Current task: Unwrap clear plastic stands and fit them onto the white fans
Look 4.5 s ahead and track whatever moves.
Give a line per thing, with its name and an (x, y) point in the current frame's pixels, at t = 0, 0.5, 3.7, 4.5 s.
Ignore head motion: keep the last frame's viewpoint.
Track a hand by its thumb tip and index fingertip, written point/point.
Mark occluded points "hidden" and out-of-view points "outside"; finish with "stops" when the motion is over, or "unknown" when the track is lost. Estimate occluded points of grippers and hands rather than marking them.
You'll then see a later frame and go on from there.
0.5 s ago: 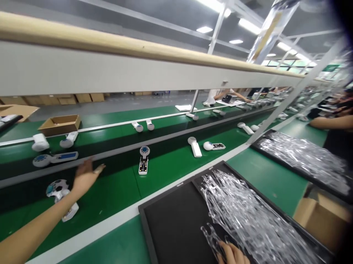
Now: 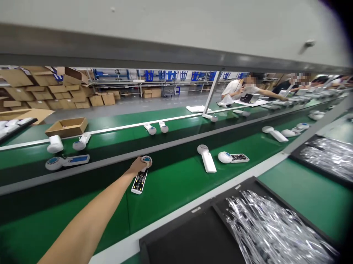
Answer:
left hand: (148, 159)/(147, 160) (136, 184)/(134, 179) (20, 259)/(90, 201) unknown

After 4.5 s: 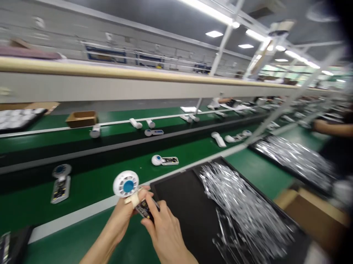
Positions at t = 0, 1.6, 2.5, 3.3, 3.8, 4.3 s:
white handheld fan: (136, 197) (95, 170) (95, 170) hidden hidden hidden
white handheld fan: (165, 160) (144, 163) (140, 192) (133, 185) (110, 176) (91, 168)
clear plastic stand: (146, 208) (96, 176) (96, 176) hidden hidden hidden
clear plastic stand: hidden (168, 204) (151, 203) (138, 196) (116, 185) (95, 175)
left hand: (143, 190)/(145, 187) (145, 157)/(137, 153) (149, 183)/(151, 181) (145, 174)/(144, 176) unknown
right hand: (147, 210)/(147, 190) (171, 200)/(172, 182) (153, 208)/(154, 186) (180, 182)/(176, 187) (221, 198)/(227, 181) (218, 193)/(218, 181)

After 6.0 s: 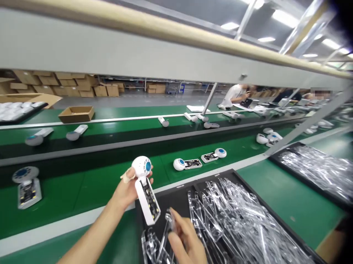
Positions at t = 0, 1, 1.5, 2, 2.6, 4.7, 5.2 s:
white handheld fan: (146, 189) hidden outside (76, 170) (52, 185) stops
white handheld fan: (187, 164) (187, 164) (187, 164) (187, 164) (139, 174) hidden outside
white handheld fan: (214, 155) (214, 155) (214, 155) (214, 155) (214, 155) (214, 155) (140, 179)
clear plastic stand: hidden outside outside (79, 233) (51, 193) hidden hidden
clear plastic stand: hidden hidden hidden (167, 232) (189, 232) hidden hidden
clear plastic stand: hidden hidden hidden hidden hidden outside (151, 261)
left hand: (136, 168)/(145, 164) outside/(101, 236) (101, 245)/(106, 234) (101, 173)/(92, 165) (143, 173)/(135, 160) unknown

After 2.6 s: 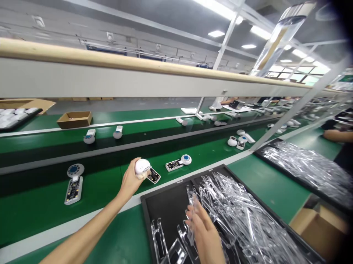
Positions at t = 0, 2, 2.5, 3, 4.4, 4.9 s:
white handheld fan: (147, 171) hidden (18, 216) (18, 216) hidden hidden
white handheld fan: (179, 162) (179, 162) (148, 174) (139, 191) (124, 209) (85, 198)
clear plastic stand: (192, 213) hidden hidden outside hidden hidden
clear plastic stand: hidden (169, 263) (163, 231) (158, 205) (135, 221) (98, 208)
right hand: (193, 211)/(194, 199) outside/(173, 258) unknown

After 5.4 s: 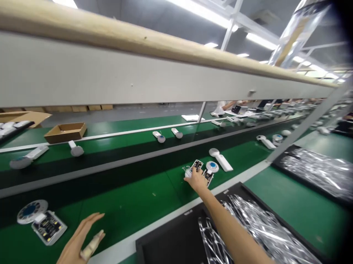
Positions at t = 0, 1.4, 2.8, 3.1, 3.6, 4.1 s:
white handheld fan: (193, 169) outside (52, 217) stops
white handheld fan: (210, 172) (210, 172) (210, 172) (166, 199) (157, 250) outside
clear plastic stand: (188, 172) (129, 259) (54, 226) stops
clear plastic stand: hidden hidden hidden hidden (160, 239) outside
left hand: (100, 233)/(103, 215) outside/(77, 248) (167, 184)/(158, 176) (180, 192)/(173, 184) (163, 205)/(154, 192) outside/(154, 251)
right hand: (186, 174)/(192, 170) outside unknown

